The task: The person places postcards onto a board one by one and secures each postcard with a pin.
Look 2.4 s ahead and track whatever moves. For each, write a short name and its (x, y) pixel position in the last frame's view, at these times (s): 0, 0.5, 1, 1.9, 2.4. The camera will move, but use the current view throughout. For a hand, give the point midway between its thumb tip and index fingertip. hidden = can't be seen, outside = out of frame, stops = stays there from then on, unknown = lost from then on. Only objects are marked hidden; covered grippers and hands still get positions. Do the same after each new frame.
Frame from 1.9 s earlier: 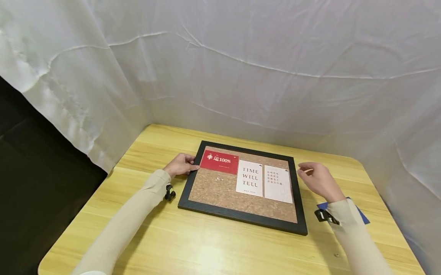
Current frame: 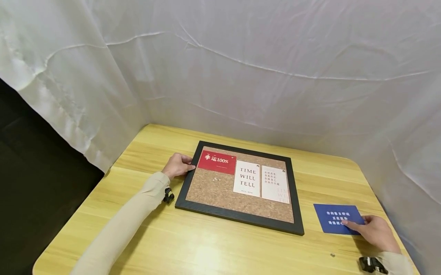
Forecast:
blue postcard with white text: (340, 219) (341, 222) (340, 217) (305, 198) (287, 190)
right hand: (353, 226) (363, 224) (364, 219) (329, 205) (309, 195)

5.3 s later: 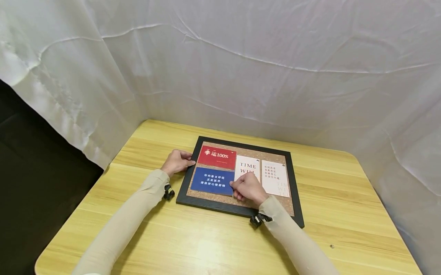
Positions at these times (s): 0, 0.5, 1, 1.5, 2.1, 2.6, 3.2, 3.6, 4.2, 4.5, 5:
left hand: (195, 159) (195, 158) (195, 158) (195, 158) (195, 158) (194, 157) (199, 177) stops
right hand: (232, 188) (233, 189) (233, 189) (233, 188) (233, 189) (232, 189) (232, 189) (232, 189) (232, 190) (235, 188) (281, 193)

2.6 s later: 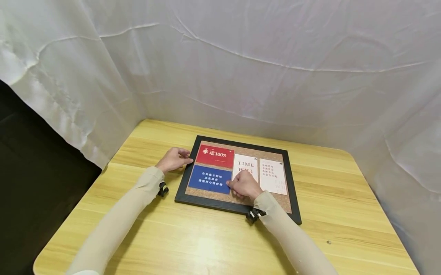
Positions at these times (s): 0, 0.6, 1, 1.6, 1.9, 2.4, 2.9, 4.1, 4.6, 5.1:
small metal pushpin: (329, 242) (329, 242) (329, 242) (329, 242) (329, 242) (329, 242) (329, 242) (325, 241) (320, 235) (315, 214)
left hand: (193, 156) (198, 176) stops
right hand: (230, 188) (230, 188) (231, 188) (231, 188) (234, 187) (279, 191) (314, 209) (324, 240) (321, 234) (313, 215)

